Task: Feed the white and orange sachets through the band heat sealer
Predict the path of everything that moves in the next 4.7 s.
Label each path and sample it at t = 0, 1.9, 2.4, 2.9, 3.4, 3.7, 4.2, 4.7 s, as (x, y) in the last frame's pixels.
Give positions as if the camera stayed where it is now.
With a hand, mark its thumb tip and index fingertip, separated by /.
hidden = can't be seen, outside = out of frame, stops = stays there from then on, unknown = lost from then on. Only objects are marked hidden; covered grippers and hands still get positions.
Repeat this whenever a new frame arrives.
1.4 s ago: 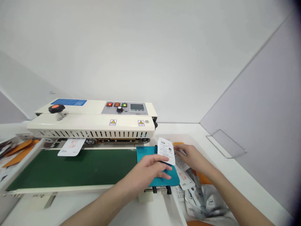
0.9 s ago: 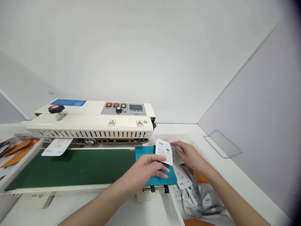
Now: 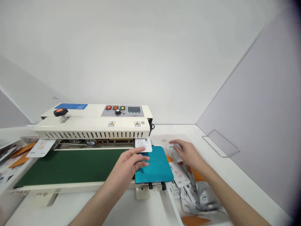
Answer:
white sachet with black print: (143, 145) (37, 153) stops
white sachet with black print: (175, 153) (157, 149) (155, 149) (153, 149) (153, 148) (153, 147) (148, 145) (135, 146)
white sachet with red print: hidden (182, 181) (178, 165) (171, 154) (169, 155) (170, 155) (169, 153) (172, 148)
left hand: (142, 153)/(144, 148) (161, 163)/(163, 160) (160, 163)/(162, 159) (159, 162)/(160, 158) (159, 163)/(160, 157) (160, 163)/(160, 156) (154, 156)/(154, 150) (141, 157)/(142, 149)
right hand: (175, 145)/(170, 143) (177, 174)/(166, 162) (169, 153)/(173, 155) (172, 149)/(168, 148) (171, 151)/(168, 151) (171, 153)/(168, 150) (171, 152)/(167, 152) (178, 140)/(174, 141)

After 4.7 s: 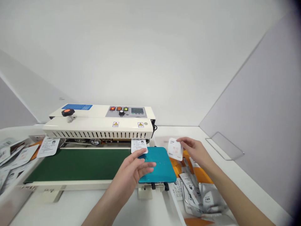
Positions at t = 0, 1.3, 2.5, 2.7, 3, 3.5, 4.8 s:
white sachet with black print: (139, 146) (41, 151) stops
white sachet with red print: (175, 149) (166, 151) (162, 147) (162, 146) (161, 147) (159, 148) (142, 146)
white sachet with red print: hidden hidden (191, 196) (191, 192) (180, 160) (177, 162) (173, 147)
left hand: (145, 157)/(145, 149) (164, 162)/(169, 160) (161, 158)/(165, 157) (160, 158)/(164, 157) (160, 157)/(164, 156) (159, 158)/(163, 157) (143, 156)/(145, 149)
right hand: (181, 142)/(177, 142) (177, 149)/(172, 144) (197, 197)/(183, 187) (192, 191)/(184, 184) (175, 153)/(174, 151) (171, 153)/(167, 149) (178, 141)/(174, 139)

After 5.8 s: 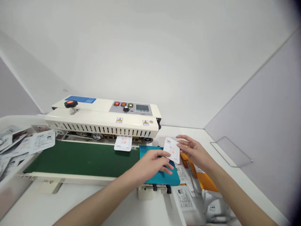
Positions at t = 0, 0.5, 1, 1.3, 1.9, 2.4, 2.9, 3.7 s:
white sachet with red print: (172, 149) (169, 147) (170, 147) (169, 146) (168, 146) (168, 146) (167, 146) (147, 144)
white sachet with black print: hidden (181, 174) (183, 174) (183, 157) (182, 156) (181, 157) (182, 155) (184, 145)
left hand: (169, 159)/(172, 156) (168, 159)/(169, 152) (169, 159)/(169, 152) (168, 158)/(168, 150) (166, 157)/(167, 149) (166, 157)/(168, 150) (165, 156)/(165, 150) (151, 158)/(150, 149)
right hand: (179, 143)/(176, 138) (177, 147)/(176, 146) (180, 175)/(172, 164) (179, 155)/(175, 152) (178, 150)/(175, 149) (177, 150)/(175, 150) (179, 148)/(175, 146) (188, 139)/(185, 136)

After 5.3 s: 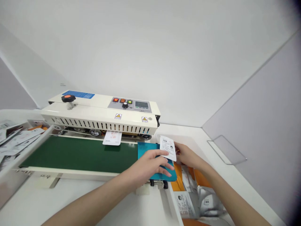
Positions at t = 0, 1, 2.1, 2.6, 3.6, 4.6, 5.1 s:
white sachet with black print: (168, 148) (167, 148) (167, 147) (159, 144) (63, 133) stops
white sachet with black print: (179, 159) (180, 147) (179, 149) (178, 147) (176, 149) (165, 148) (162, 146)
white sachet with black print: (184, 204) (184, 204) (184, 204) (184, 204) (184, 204) (184, 204) (194, 210)
left hand: (169, 160)/(169, 154) (169, 159)/(168, 154) (166, 157)/(167, 152) (156, 148)/(158, 147) (165, 160)/(169, 156) (160, 154)/(164, 152) (159, 157)/(161, 151)
right hand: (172, 155)/(168, 147) (179, 139)/(176, 136) (177, 142)/(176, 141) (178, 142)/(176, 140) (182, 145)/(177, 142) (179, 170)/(179, 176) (184, 204)/(178, 205)

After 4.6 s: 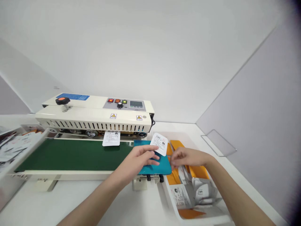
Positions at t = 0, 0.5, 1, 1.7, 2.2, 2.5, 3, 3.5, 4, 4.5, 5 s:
white sachet with black print: (159, 144) (156, 142) (155, 140) (151, 139) (151, 141) (151, 141) (149, 139) (144, 138) (135, 138) (124, 138) (124, 138)
white sachet with black print: (181, 196) (184, 197) (174, 160) (168, 143) (169, 143) (169, 144) (168, 144) (169, 142) (171, 138) (171, 138) (167, 144)
left hand: (154, 150)/(158, 148) (154, 152)/(155, 147) (154, 153)/(155, 145) (150, 152)/(151, 144) (149, 152)/(152, 146) (150, 152)/(152, 145) (149, 151)/(150, 143) (146, 151)/(144, 142) (138, 152)/(135, 141) (158, 158)/(163, 153) (164, 160)/(171, 156)
right hand: (173, 164)/(173, 169) (179, 194)/(173, 196) (166, 149)/(165, 154) (168, 142)/(167, 132) (168, 142)/(166, 138) (168, 143)/(165, 140) (167, 143)/(165, 141) (169, 142)/(167, 139) (173, 135)/(172, 131) (177, 133)/(174, 132) (173, 140)/(168, 138)

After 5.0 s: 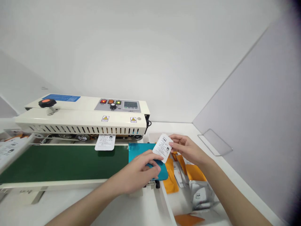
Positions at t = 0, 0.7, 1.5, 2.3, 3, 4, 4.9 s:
white sachet with black print: (162, 148) (158, 152) (157, 151) (155, 150) (151, 146) (133, 144) (112, 144)
white sachet with black print: hidden hidden (201, 201) hidden (166, 149) (165, 141) (164, 152)
left hand: (159, 166)/(167, 161) (158, 164)/(162, 165) (157, 161)/(161, 163) (153, 160)/(160, 160) (153, 157)/(156, 153) (136, 156)/(137, 147) (164, 166)/(168, 163)
right hand: (169, 143)/(164, 140) (174, 137)/(164, 140) (214, 216)/(193, 193) unknown

